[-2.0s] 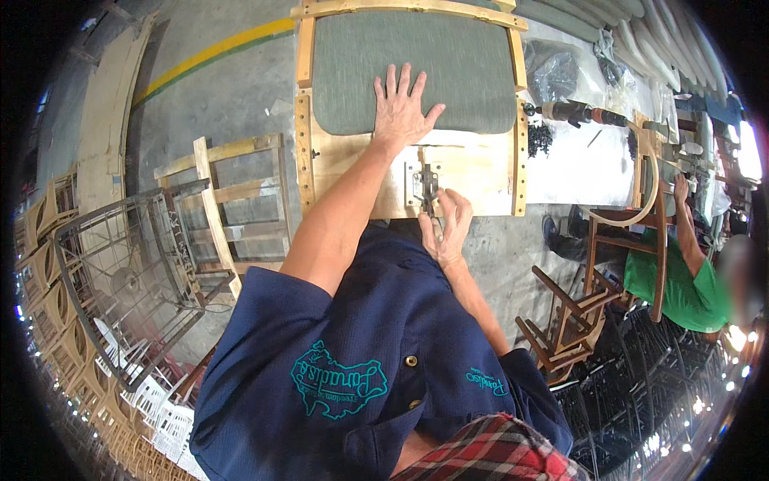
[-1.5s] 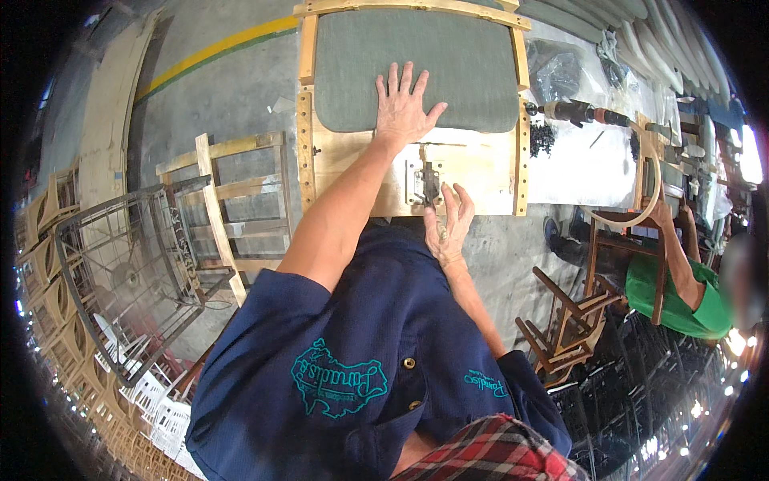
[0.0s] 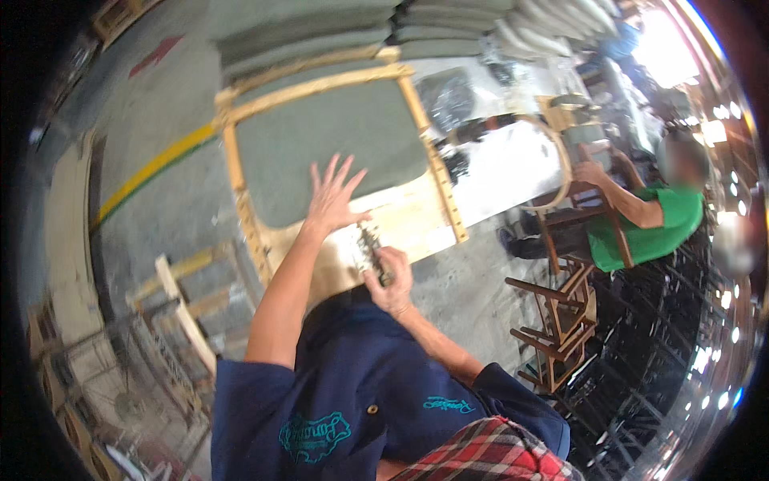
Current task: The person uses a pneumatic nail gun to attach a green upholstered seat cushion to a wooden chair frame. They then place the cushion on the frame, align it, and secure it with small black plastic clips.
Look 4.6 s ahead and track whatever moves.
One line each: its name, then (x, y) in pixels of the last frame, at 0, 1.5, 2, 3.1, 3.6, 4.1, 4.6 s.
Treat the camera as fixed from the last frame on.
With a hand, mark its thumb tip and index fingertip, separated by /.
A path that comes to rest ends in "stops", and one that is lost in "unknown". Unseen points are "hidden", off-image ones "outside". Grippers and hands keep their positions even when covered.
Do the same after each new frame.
metal toggle clamp with white pressure bar: (373, 253) (374, 227) (366, 223) (368, 241) stops
left hand: (366, 220)/(363, 170) (411, 248)/(406, 238) (391, 205)/(388, 200) (335, 205)/(317, 179) (330, 215)/(313, 178) (336, 215)/(321, 160) (336, 218)/(323, 164)
right hand: (363, 272)/(381, 250) (350, 228)/(354, 205) (337, 216)/(348, 189) (335, 216)/(351, 186) (332, 221)/(351, 186) (345, 186)/(365, 156) (337, 174)/(359, 141)

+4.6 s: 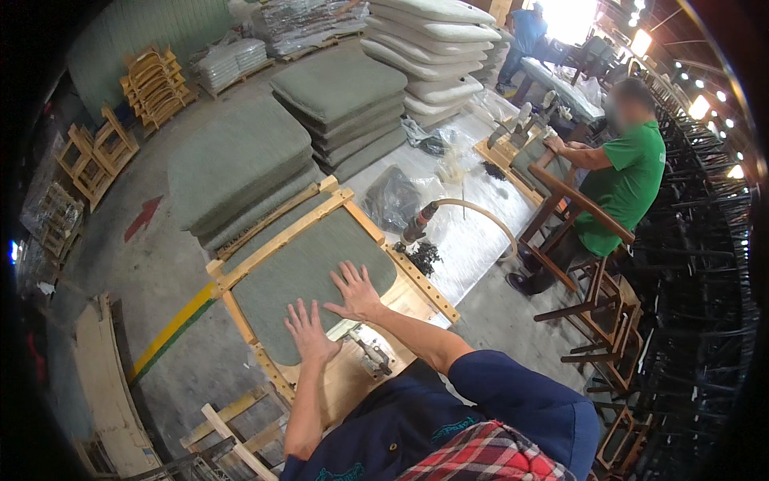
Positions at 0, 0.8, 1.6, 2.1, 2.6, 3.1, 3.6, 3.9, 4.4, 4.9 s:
left hand: (341, 342)/(312, 302) (331, 316)/(311, 301) (332, 308)/(312, 296) (329, 306)/(308, 294) (325, 310)/(303, 298) (324, 316)/(302, 304) (328, 309)/(305, 298) stops
right hand: (326, 307)/(334, 272) (328, 307)/(337, 274) (334, 301)/(340, 274) (341, 311)/(345, 282) (342, 325)/(340, 292) (345, 335)/(339, 302) (350, 328)/(343, 294) (350, 327)/(344, 291) (368, 308)/(372, 279) (417, 296)/(416, 278)

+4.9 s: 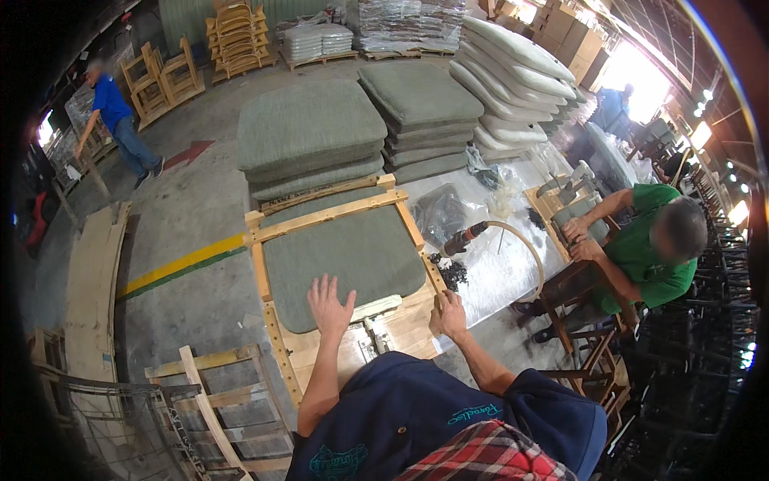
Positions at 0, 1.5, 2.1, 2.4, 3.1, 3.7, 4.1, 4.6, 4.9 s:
few small black screws: hidden hidden (456, 286) (457, 289) (458, 286) (463, 287) (464, 287) (446, 278) (390, 287)
right hand: (435, 311)/(439, 294) (451, 290)/(454, 281) (452, 293)/(454, 289) (456, 291)/(456, 289) (458, 285)/(457, 283) (462, 286)/(461, 283) (462, 288)/(460, 284) (445, 278)/(444, 275) (390, 284)/(387, 281)

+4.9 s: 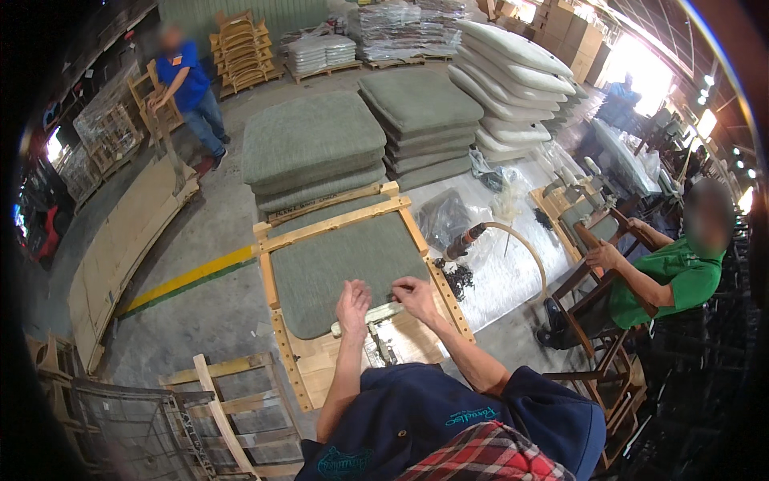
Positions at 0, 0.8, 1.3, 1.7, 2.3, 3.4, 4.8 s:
few small black screws: (395, 291) (382, 309) (381, 310) (375, 315) hidden (383, 314) (348, 277)
left hand: (346, 283)/(357, 282) (364, 292)/(380, 291) (366, 293)/(382, 292) (374, 301)/(375, 295) (380, 295)/(384, 293) (375, 296)/(384, 297) (365, 286)/(339, 265)
right hand: (394, 289)/(392, 286) (383, 307)/(379, 304) (382, 305)/(382, 302) (442, 283)/(445, 277) (456, 298)/(463, 296) (476, 293)/(477, 295) (481, 269)/(483, 263)

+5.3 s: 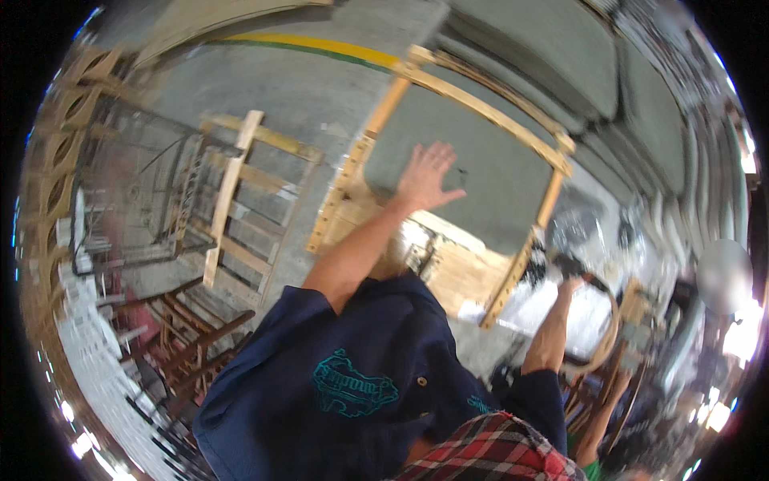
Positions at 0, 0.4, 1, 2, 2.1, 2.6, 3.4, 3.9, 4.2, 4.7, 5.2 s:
bunch of black plastic clips: hidden hidden hidden hidden hidden hidden (506, 270) (440, 249) stops
left hand: (461, 194)/(451, 152) (466, 188)/(454, 156) outside/(423, 461) (423, 240)/(431, 242) (433, 237)/(434, 242) (430, 211)/(438, 227) (418, 214)/(435, 226) (438, 215)/(464, 227) (438, 212)/(467, 224) (435, 213)/(458, 228) (439, 217)/(461, 231)
right hand: (569, 246)/(573, 243) (561, 236)/(566, 232) (546, 222)/(552, 217) (531, 203)/(538, 198) (531, 202)/(538, 197) (530, 203)/(538, 199) (505, 266)/(506, 260) (469, 248)/(457, 238) (479, 251)/(470, 248) (545, 277)/(541, 274) (464, 263)/(479, 250)

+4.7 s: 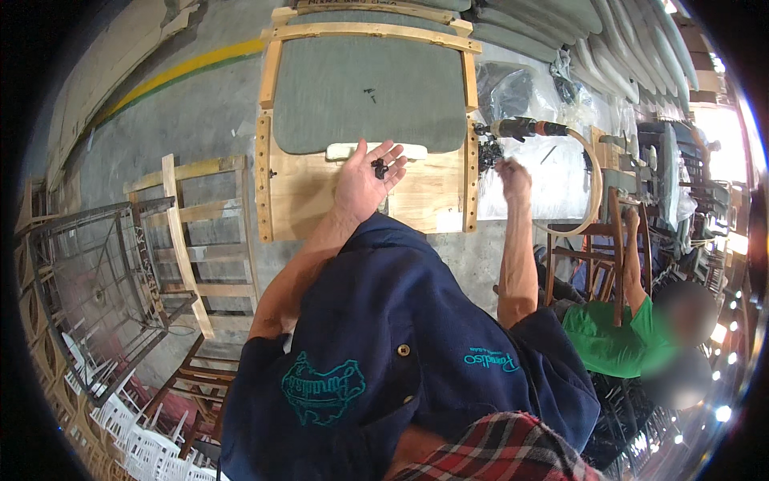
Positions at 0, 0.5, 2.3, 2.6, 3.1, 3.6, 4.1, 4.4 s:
bunch of black plastic clips: (380, 167) (377, 170) (393, 96) stops
small black plastic clip: hidden hidden hidden (391, 57) (381, 37) (374, 39) (374, 39) hidden
small black plastic clip: hidden hidden hidden (402, 100) (402, 100) (402, 100) (402, 100) (353, 49)
left hand: (356, 142)/(387, 145) (362, 144)/(392, 147) (346, 94)/(325, 79) (349, 91)/(327, 76) unknown
right hand: (503, 155)/(497, 154) (412, 175)/(420, 155) (406, 94)/(394, 88) (399, 56)/(400, 55) (384, 39)/(390, 35) (402, 66)/(400, 62) (400, 101)/(395, 92) (345, 50)/(349, 45)

